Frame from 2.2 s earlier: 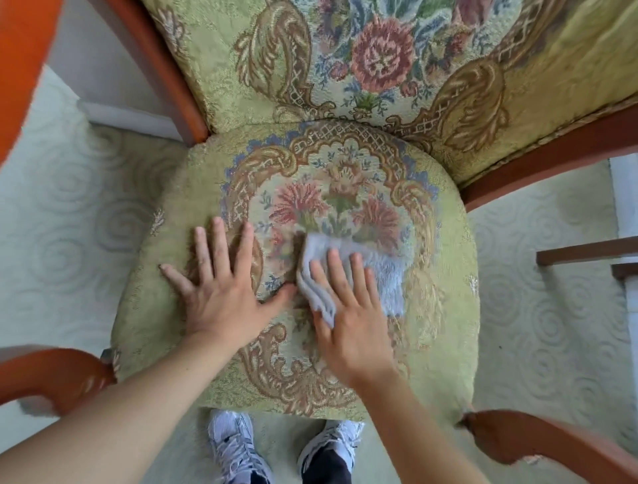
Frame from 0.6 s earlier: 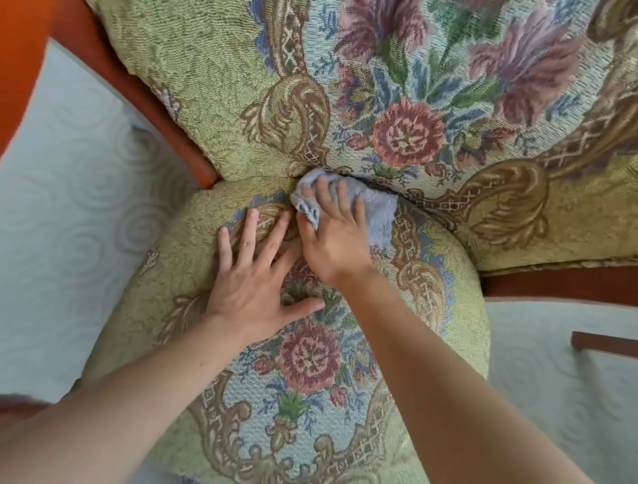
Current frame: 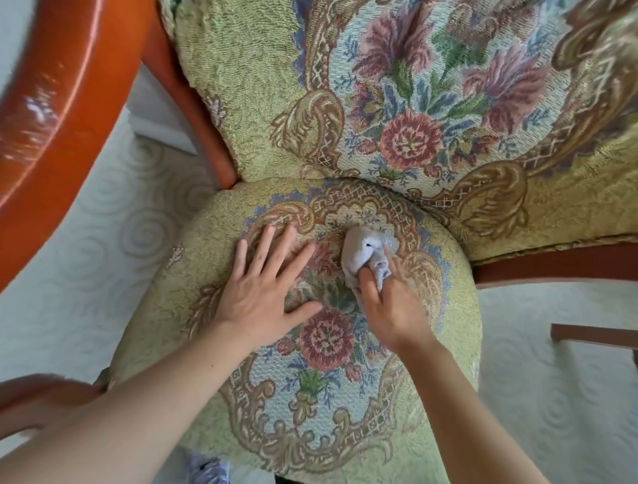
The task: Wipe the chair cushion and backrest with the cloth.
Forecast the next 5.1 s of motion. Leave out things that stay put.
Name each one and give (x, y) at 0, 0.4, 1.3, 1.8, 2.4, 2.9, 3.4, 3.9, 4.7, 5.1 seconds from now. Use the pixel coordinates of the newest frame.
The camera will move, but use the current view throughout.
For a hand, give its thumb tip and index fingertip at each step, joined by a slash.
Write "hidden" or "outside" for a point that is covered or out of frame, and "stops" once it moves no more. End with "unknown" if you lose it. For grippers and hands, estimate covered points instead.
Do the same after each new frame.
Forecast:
light gray-blue cleaning cloth: (366, 255) (452, 260) outside outside outside outside outside outside outside outside
left hand: (321, 300)/(308, 239) (342, 257)/(338, 196) outside (463, 12)/outside (468, 6)/outside (469, 15)/outside (455, 40)/outside (451, 39)/outside (456, 39)/outside (455, 44)/outside
right hand: (359, 274)/(362, 273) (478, 252)/(442, 267) outside outside outside outside (557, 15)/outside outside outside outside

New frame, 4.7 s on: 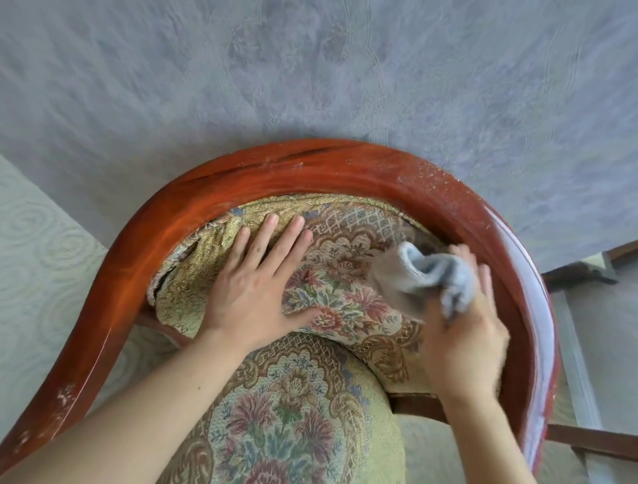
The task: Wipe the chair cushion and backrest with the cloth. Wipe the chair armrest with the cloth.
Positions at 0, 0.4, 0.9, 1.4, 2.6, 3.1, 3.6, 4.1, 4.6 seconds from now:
light gray-blue cleaning cloth: (423, 279) (431, 277) (390, 245) (301, 277) outside outside outside outside (135, 248)
left hand: (321, 308)/(302, 230) (322, 307)/(302, 231) (323, 307)/(300, 232) (263, 371)/(236, 297) outside outside outside outside (130, 368)/(82, 367)
right hand: (447, 288)/(462, 252) (394, 256)/(423, 241) (370, 252)/(390, 229) (296, 278)/(290, 311) outside outside outside outside (127, 269)/(136, 234)

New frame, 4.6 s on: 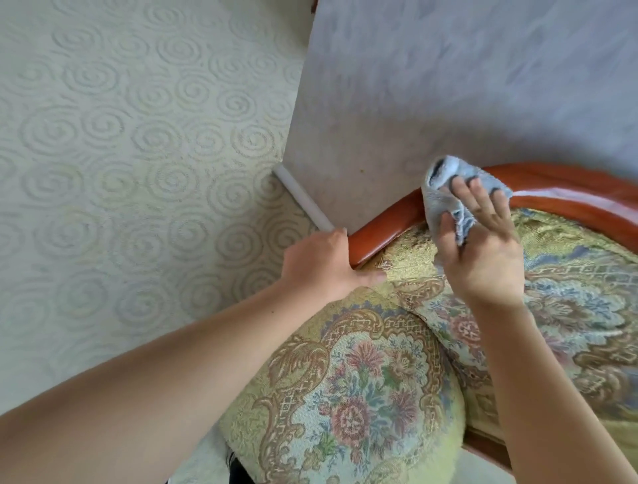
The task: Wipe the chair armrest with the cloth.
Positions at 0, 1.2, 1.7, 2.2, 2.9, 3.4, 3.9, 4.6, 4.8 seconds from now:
light gray-blue cleaning cloth: (461, 200) (438, 198) outside (613, 205) (573, 178) outside (612, 200) (588, 187) (471, 200)
left hand: (384, 277)/(339, 253) (385, 260)/(341, 263) unknown
right hand: (451, 211)/(460, 188) (407, 210)/(417, 185) outside (577, 201)/(618, 177) (534, 170)/(551, 155) (615, 196)/outside (569, 189)/(606, 179) (556, 162)/(572, 155) (434, 212)/(456, 183)

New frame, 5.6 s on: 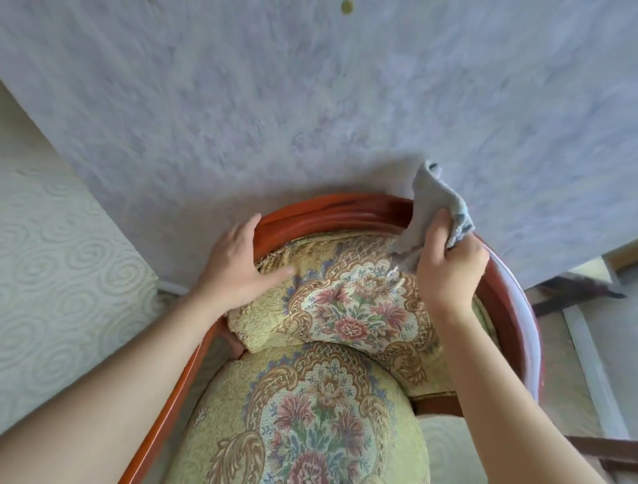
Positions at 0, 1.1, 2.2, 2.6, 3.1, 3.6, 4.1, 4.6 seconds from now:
light gray-blue cleaning cloth: (433, 215) (481, 250) (442, 234) (478, 247) (514, 277) (537, 325) (554, 336) (615, 470)
left hand: (296, 270)/(258, 212) (401, 236)/(374, 199) (394, 222)/(372, 198) (396, 229)/(369, 199) (401, 233)/(370, 197) (401, 233)/(370, 196) (453, 277)/(451, 226) (539, 387)/(531, 325)
right hand: (445, 212)/(427, 245) (444, 249)/(457, 218) (406, 235)/(427, 210) (441, 235)/(462, 217) (497, 254)/(517, 245) (513, 317)/(538, 303) (559, 333)/(533, 357) (628, 467)/outside

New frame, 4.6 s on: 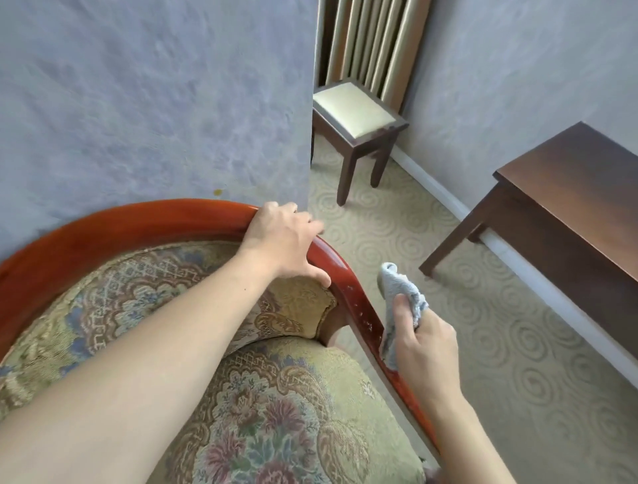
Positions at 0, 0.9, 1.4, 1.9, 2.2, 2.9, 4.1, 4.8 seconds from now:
light gray-blue cleaning cloth: (399, 307) (381, 333) (415, 388) (382, 344) (419, 405) (397, 368) (489, 483) (458, 441)
left hand: (338, 280)/(314, 227) (332, 282)/(302, 240) (336, 287)/(304, 240) (331, 285)/(297, 241) (337, 283)/(298, 241) (332, 284)/(298, 240) (370, 356)/(363, 308) (370, 356)/(366, 310)
right hand: (402, 299)/(407, 325) (351, 311)/(372, 290) (378, 376)/(397, 351) (350, 311)/(378, 296) (381, 422)/(396, 378) (356, 353)/(377, 331) outside/(472, 447) (432, 443)/(442, 408)

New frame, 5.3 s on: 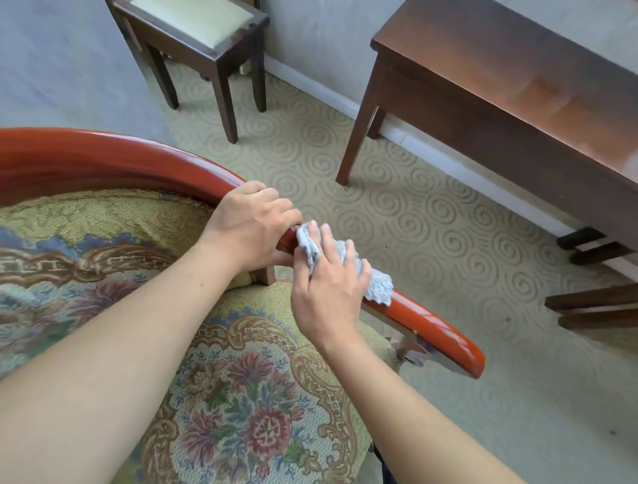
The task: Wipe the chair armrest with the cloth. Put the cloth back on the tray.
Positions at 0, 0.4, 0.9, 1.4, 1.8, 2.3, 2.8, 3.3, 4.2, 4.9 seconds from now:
light gray-blue cleaning cloth: (341, 265) (424, 318) (376, 283) (335, 260) (433, 322) (512, 344) outside hidden outside outside
left hand: (303, 250)/(285, 227) (310, 269)/(290, 224) (306, 267)/(291, 224) (294, 236)/(283, 230) (312, 271)/(292, 225) (364, 254)/(321, 246) outside unknown
right hand: (300, 252)/(310, 225) (412, 326)/(414, 297) (345, 302)/(350, 266) (286, 268)/(300, 237) (406, 349)/(409, 303) (516, 319)/(489, 340) outside unknown

